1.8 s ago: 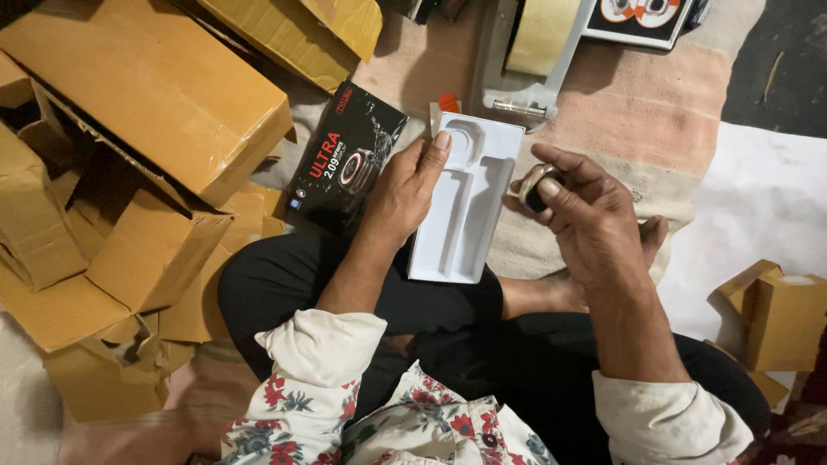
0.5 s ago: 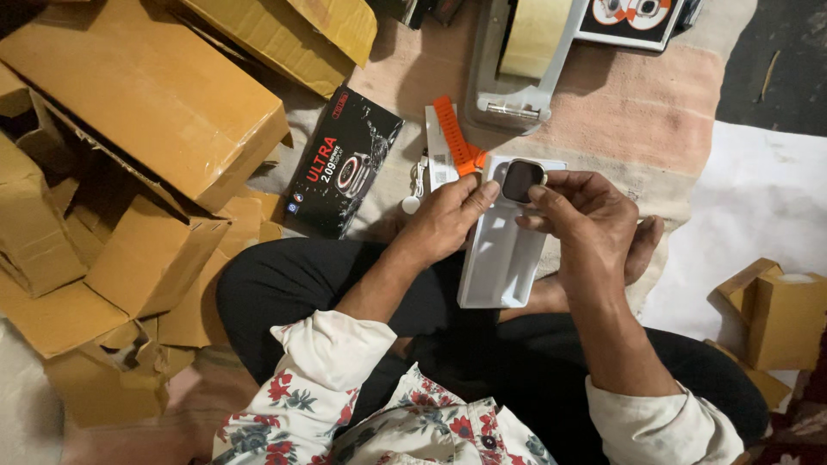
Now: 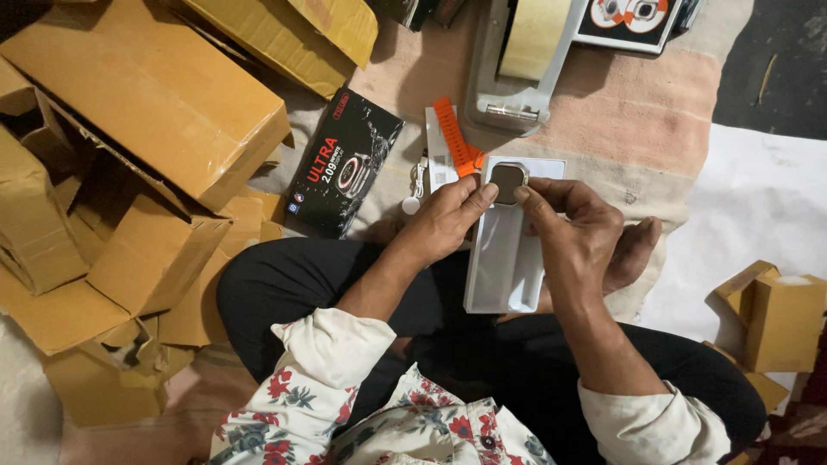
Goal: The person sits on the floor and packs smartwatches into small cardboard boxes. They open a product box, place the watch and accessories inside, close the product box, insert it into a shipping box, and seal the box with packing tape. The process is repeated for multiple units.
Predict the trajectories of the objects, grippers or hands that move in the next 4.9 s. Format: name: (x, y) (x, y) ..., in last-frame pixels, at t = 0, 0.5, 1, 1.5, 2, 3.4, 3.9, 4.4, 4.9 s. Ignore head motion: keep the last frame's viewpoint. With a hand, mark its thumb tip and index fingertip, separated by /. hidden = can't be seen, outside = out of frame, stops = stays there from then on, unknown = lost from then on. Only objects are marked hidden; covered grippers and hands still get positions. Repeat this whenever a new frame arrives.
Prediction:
white product box tray: (513, 235) (515, 238) (451, 182) (375, 104) (377, 110) (377, 108) (393, 114) (399, 113) (402, 113)
smartwatch body: (507, 182) (507, 178) (433, 119) (345, 12) (344, 27) (349, 31) (365, 31) (374, 29) (375, 31)
orange watch straps: (457, 141) (457, 141) (457, 141) (457, 141) (457, 141) (475, 153) (507, 193) stops
left hand: (494, 186)/(496, 196) (488, 182)/(484, 208) (427, 134)/(433, 136) (324, 32)/(345, 41) (322, 39)/(348, 41) (322, 36)/(352, 42) (349, 40)/(375, 45) (355, 37)/(381, 41) (361, 42)/(386, 42)
right hand: (521, 192)/(530, 183) (519, 191)/(580, 175) (558, 171)/(567, 165) (508, 185)/(509, 182) (474, 192)/(490, 183) (487, 164)/(515, 153) (526, 193)/(524, 179) (528, 176)/(541, 152) (516, 179)/(536, 172)

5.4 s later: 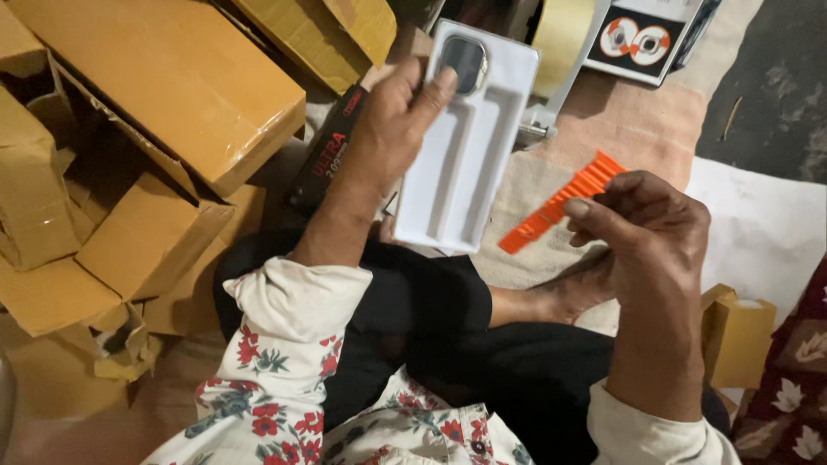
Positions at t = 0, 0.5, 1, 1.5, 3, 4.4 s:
white product box tray: (465, 138) (483, 147) (456, 111) (423, 109) (491, 161) (460, 114)
smartwatch body: (463, 63) (481, 77) (432, 30) (392, 32) (502, 90) (441, 38)
orange watch straps: (562, 203) (493, 178) (482, 144) (453, 128) (500, 178) (478, 150)
white charging cable: hidden hidden hidden hidden (457, 178) (441, 159)
white QR code leaflet: (444, 248) (444, 248) (444, 248) (444, 248) (444, 248) (490, 241)
left hand: (450, 79)/(445, 105) (468, 90)/(457, 110) (423, 50)/(440, 50) (374, 33)/(392, 42) (494, 96)/(471, 121) (426, 42)/(436, 64)
right hand: (581, 204)/(600, 195) (500, 180)/(528, 132) (575, 158)/(577, 152) (441, 176)/(441, 177) (473, 228)/(449, 201) (509, 218)/(508, 222)

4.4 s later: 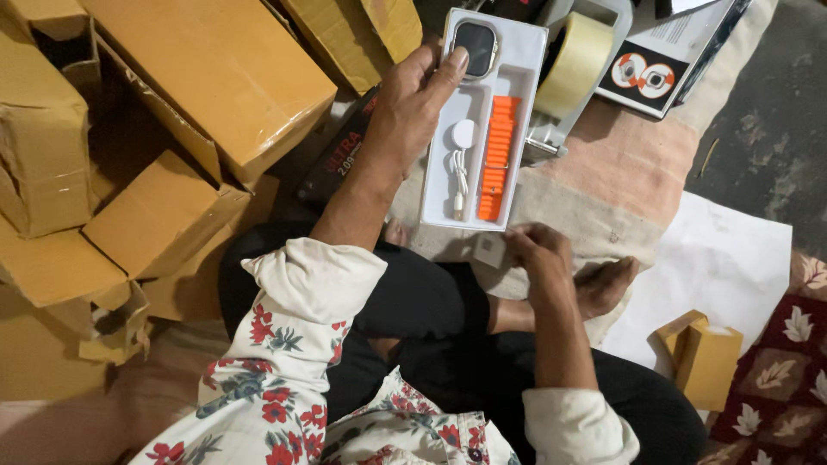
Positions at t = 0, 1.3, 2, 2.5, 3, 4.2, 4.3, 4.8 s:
white product box tray: (483, 123) (522, 74) (514, 134) (513, 144) (525, 214) (546, 204) (547, 197) hidden
smartwatch body: (474, 49) (495, 53) (501, 64) (499, 75) (532, 150) hidden hidden hidden
orange watch straps: (499, 158) (550, 75) (537, 163) (534, 175) (535, 252) (520, 243) (514, 253) hidden
white charging cable: (460, 164) hidden (479, 178) (474, 190) (487, 234) hidden hidden hidden
white QR code leaflet: (488, 251) (564, 119) (529, 163) (505, 172) (518, 231) hidden hidden hidden
black ULTRA box lid: (341, 152) (341, 152) (341, 152) (341, 152) (341, 152) (550, 196) (550, 194) (551, 186)
left hand: (461, 51)/(465, 73) (504, 87)/(498, 66) (507, 101)/(491, 89) (510, 115)/(493, 99) (491, 150)/(451, 117) (552, 204)/(502, 116) (549, 212)/(496, 117) (571, 229)/(524, 132)
right hand: (509, 229)/(508, 233) (541, 132)/(542, 123) (566, 185)/(570, 187) (544, 202)/(560, 213) (535, 218)/(536, 201) (528, 208)/(533, 204) (533, 201)/(528, 191) (574, 237)/(515, 198)

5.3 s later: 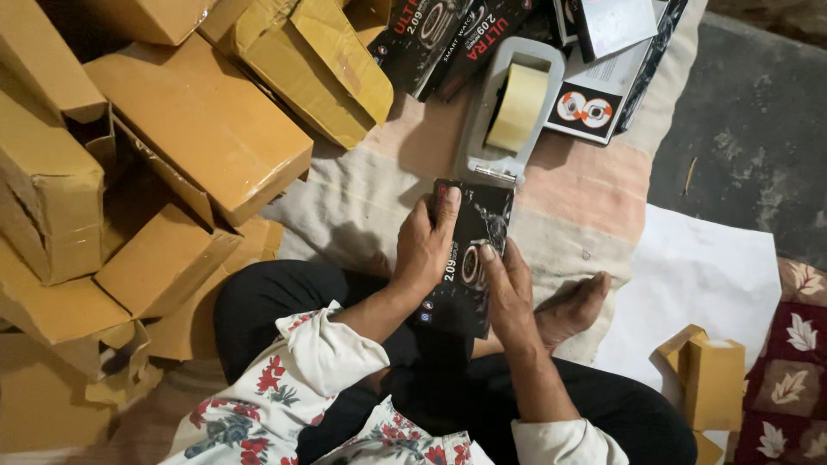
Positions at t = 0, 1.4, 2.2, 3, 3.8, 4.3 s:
black ULTRA box lid: (465, 257) (433, 226) (401, 159) hidden (391, 165) (391, 165)
brown cardboard shipping box: (200, 127) (200, 127) (200, 127) (418, 154) (496, 253) (498, 233)
left hand: (455, 194)/(449, 209) (396, 153)/(383, 159) (391, 163)/(395, 158) (388, 170)/(413, 173) (486, 224)/(457, 213) (444, 256)/(430, 161)
right hand: (488, 248)/(478, 238) (463, 252)/(456, 250) (374, 193)/(393, 163) (489, 195)/(502, 173) (531, 263)/(549, 286) (540, 273)/(544, 250)

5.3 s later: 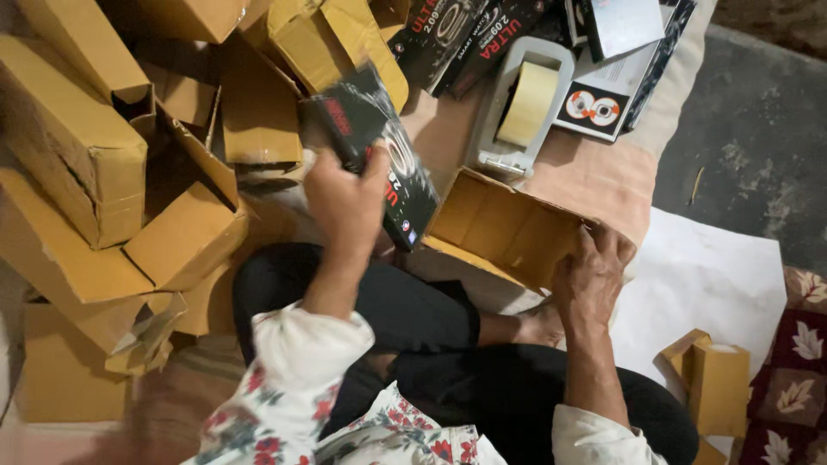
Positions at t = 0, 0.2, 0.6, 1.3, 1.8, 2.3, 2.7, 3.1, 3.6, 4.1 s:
black ULTRA box lid: (377, 152) (417, 162) (448, 221) (455, 207) (463, 218) (477, 222) (476, 238) stops
brown cardboard shipping box: (514, 235) (485, 237) (479, 218) (463, 222) (462, 225) (457, 217) (460, 224) (461, 231) (459, 219) (465, 221)
left hand: (384, 150)/(368, 152) (388, 182)/(378, 156) (438, 241)/(432, 228) (452, 219)/(446, 213) (418, 217)/(420, 215) (433, 204)/(425, 186) (443, 228)/(429, 182) (410, 207)/(411, 202) (402, 186)/(393, 192) (428, 183)/(413, 183)
right hand: (576, 261)/(577, 225) (550, 241)/(545, 204) (532, 233)/(527, 198) (543, 238)/(538, 195) (529, 233)/(514, 214) (535, 231)/(528, 205) (531, 242)/(521, 206) (535, 251)/(524, 216) (550, 255)/(539, 227) (551, 260)/(542, 222)

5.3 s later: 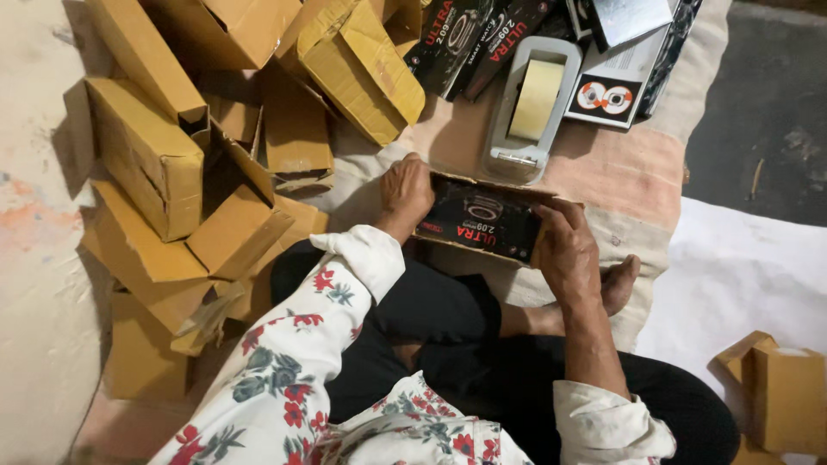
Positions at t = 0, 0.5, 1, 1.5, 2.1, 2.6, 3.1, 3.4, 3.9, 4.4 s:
brown cardboard shipping box: (481, 220) (481, 225) (466, 220) (475, 216) (476, 215) (475, 219) (462, 218) (463, 210) (476, 219) (479, 209)
left hand: (418, 182)/(419, 177) (453, 182)/(416, 165) (471, 186)/(453, 183) (486, 248)/(476, 191) (468, 252)/(514, 195) (509, 263)/(475, 178) (486, 285)/(460, 183) (478, 211)/(448, 143) (478, 204)/(429, 164) (493, 216)/(459, 165)
right hand: (551, 234)/(538, 207) (510, 246)/(542, 198) (459, 275)/(487, 208) (508, 235)/(565, 212) (532, 218)/(562, 210) (509, 213)/(496, 195) (496, 198)/(484, 189) (522, 230)/(530, 221) (518, 209)/(552, 188) (505, 223)/(539, 190)

